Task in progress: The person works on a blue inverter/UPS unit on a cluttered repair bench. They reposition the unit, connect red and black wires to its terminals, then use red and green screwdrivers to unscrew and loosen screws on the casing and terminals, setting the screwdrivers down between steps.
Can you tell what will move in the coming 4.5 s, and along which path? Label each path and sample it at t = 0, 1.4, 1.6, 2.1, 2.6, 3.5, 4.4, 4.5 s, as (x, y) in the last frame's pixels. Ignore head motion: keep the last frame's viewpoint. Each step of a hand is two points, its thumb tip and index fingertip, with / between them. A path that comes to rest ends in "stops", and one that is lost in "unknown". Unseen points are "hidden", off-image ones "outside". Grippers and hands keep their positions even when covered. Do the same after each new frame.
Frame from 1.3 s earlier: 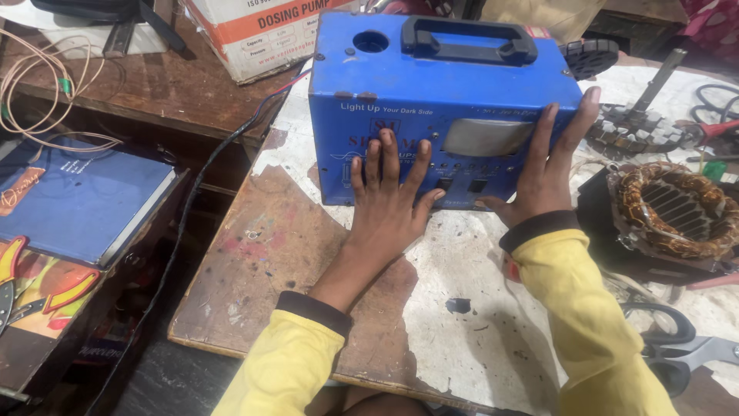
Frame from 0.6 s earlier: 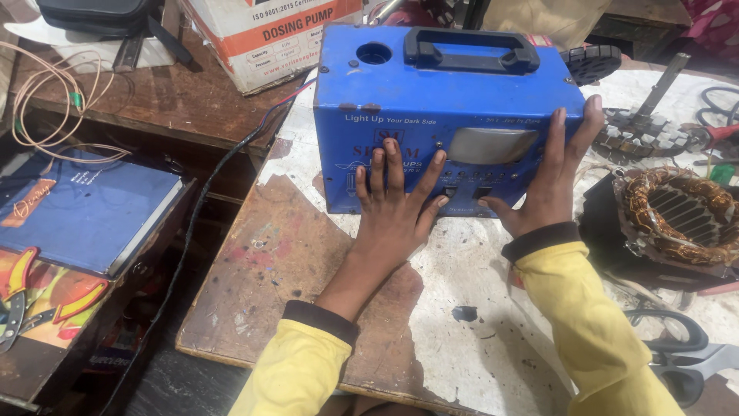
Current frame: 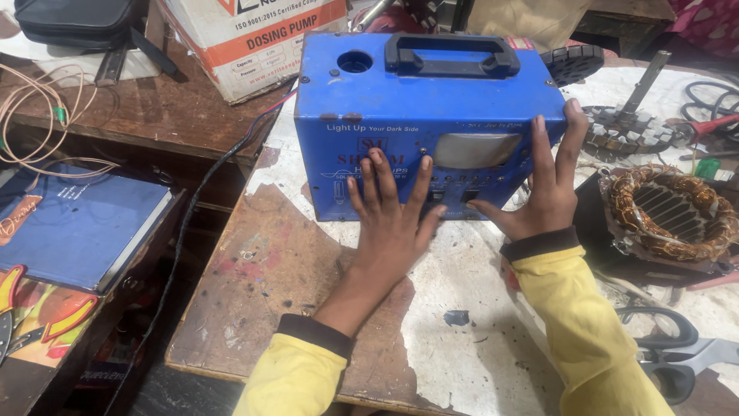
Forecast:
left hand: (447, 212)/(425, 165) (461, 207)/(426, 158) (461, 207)/(426, 158) (455, 206)/(424, 158) (455, 207)/(421, 157) (428, 193)/(420, 157) (436, 184)/(428, 150) (438, 183)/(429, 150)
right hand: (460, 205)/(539, 120) (460, 189)/(541, 118) (476, 177)/(536, 116) (475, 177)/(526, 120) (474, 187)/(529, 128) (461, 182)/(525, 128) (480, 183)/(522, 118) (479, 182)/(523, 118)

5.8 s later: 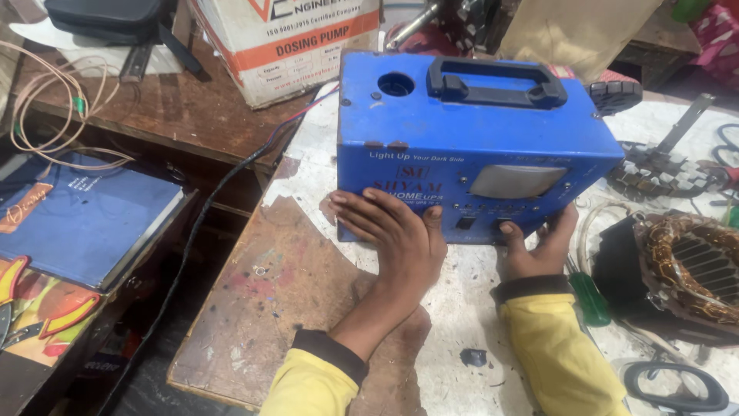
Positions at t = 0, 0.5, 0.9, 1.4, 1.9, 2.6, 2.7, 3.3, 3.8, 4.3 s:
blue inverter/UPS unit: (471, 150) (445, 138) (431, 128) (430, 130) (431, 136) stops
gray metal pliers: hidden hidden (596, 356) (596, 356) (596, 356) hidden hidden hidden (595, 328) (623, 363)
left hand: (436, 204)/(366, 189) (418, 176)/(348, 145) (379, 150)/(342, 111) (391, 158)/(347, 121) (533, 265)/(537, 244) outside/(627, 381) (651, 415)/(623, 380) outside/(611, 374) outside/(615, 365) (626, 367)/(652, 358)
right hand: (500, 220)/(559, 190) (489, 221)/(535, 196) (479, 220)/(525, 196) (485, 270)/(507, 234) (497, 323)/(507, 285) (487, 319)/(501, 286) (489, 319)/(501, 286) (483, 325)/(494, 293) (481, 326)/(492, 293) (536, 297)/(552, 294)

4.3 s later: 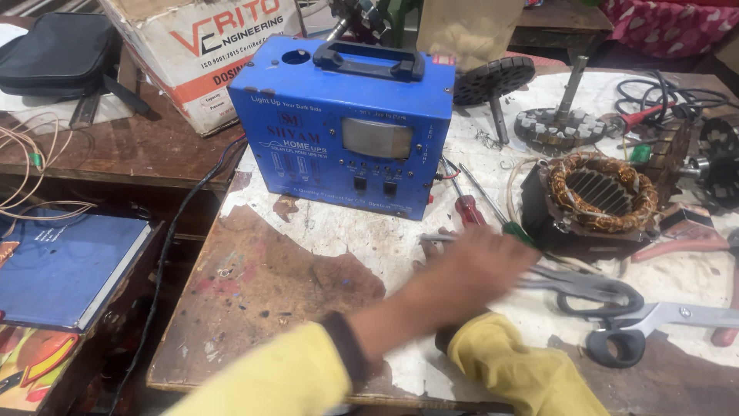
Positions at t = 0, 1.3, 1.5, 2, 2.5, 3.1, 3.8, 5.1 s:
gray metal pliers: (525, 273) (375, 174) (380, 226) (262, 227) (233, 206) (286, 180) (220, 234) (235, 212)
left hand: (509, 265)/(523, 251) (372, 201)/(362, 187) (371, 238)/(365, 223) (261, 256)/(251, 254) (213, 204)/(225, 204) (278, 201)/(277, 204) (225, 248)/(183, 242) (374, 214)/(352, 185)
right hand: (454, 237)/(466, 233) (425, 255)/(443, 205) (429, 257)/(442, 207) (411, 251)/(427, 206) (391, 246)/(408, 201) (391, 241)/(411, 199) (385, 210)/(414, 203) (396, 197)/(420, 202)

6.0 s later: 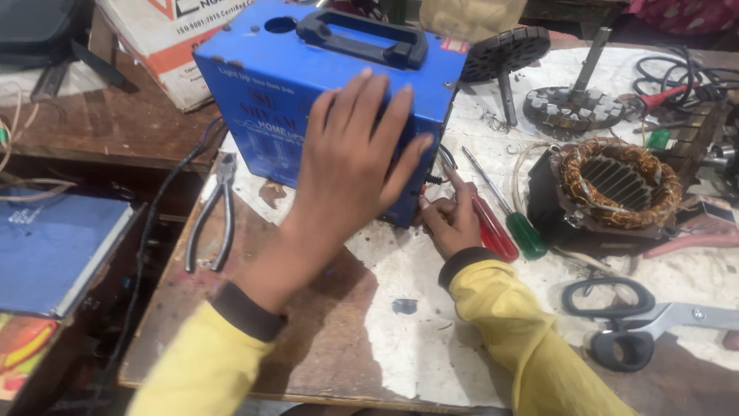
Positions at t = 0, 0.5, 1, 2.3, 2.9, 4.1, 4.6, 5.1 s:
blue inverter/UPS unit: (329, 102) (346, 113) (365, 119) (364, 130) hidden (370, 132) stops
left hand: (425, 141)/(402, 86) (460, 90)/(447, 57) (473, 98)/(466, 77) (453, 109)/(466, 91) unknown
right hand: (425, 206)/(446, 173) (430, 224)/(440, 180) (438, 215)/(443, 201) (448, 208)/(440, 202) (436, 212)/(436, 202) stops

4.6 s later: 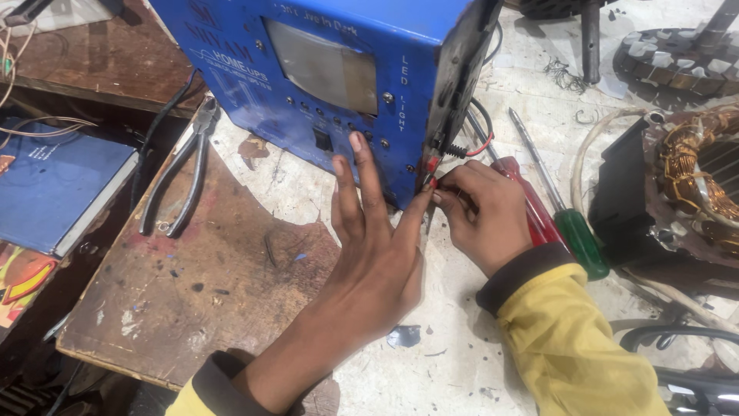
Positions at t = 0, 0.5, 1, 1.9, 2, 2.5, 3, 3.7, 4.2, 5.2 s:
left hand: (409, 241)/(422, 187) (412, 241)/(420, 183) (413, 242)/(420, 182) (419, 245)/(429, 199) (422, 256)/(439, 201) (419, 253)/(445, 210) (431, 277)/(426, 280) (432, 274)/(431, 268) (430, 272)/(425, 269) (422, 269)/(417, 267)
right hand: (441, 196)/(444, 186) (440, 193)/(443, 180) (440, 199)/(443, 184) (442, 199)/(453, 174) (453, 203)/(460, 167) (488, 179)/(476, 160) (434, 200)/(446, 190) (434, 212)/(448, 183) (434, 203)/(450, 192) (435, 198)/(443, 190)

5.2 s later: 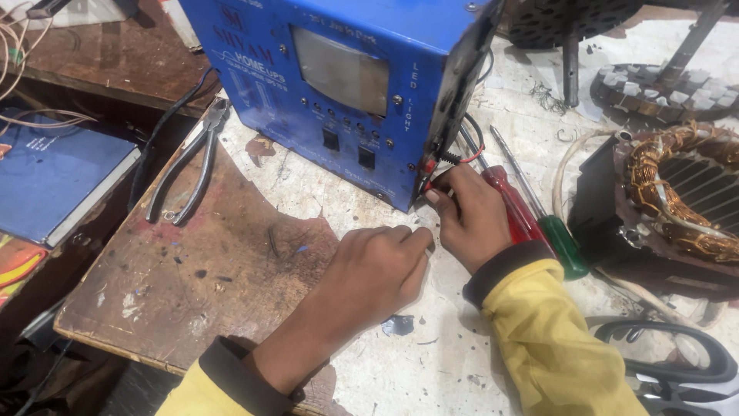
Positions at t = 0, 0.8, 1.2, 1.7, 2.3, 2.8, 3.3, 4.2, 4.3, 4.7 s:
red-handled screwdriver: (503, 190) (503, 190) (503, 190) (503, 190) (503, 190) (503, 190) (512, 195) outside outside outside
left hand: (421, 253)/(416, 251) (414, 253)/(411, 253) (411, 250)/(408, 251) (412, 246)/(413, 243) (432, 235)/(437, 212) (551, 300)/(562, 280) (543, 284)/(555, 265) outside unknown
right hand: (433, 193)/(440, 187) (431, 193)/(440, 187) (425, 193)/(439, 185) (432, 185)/(437, 183) (436, 188)/(444, 186) (426, 198)/(440, 174) (413, 197)/(424, 175) (414, 175)/(415, 153) (435, 178)/(437, 161) (488, 88)/(531, 45)

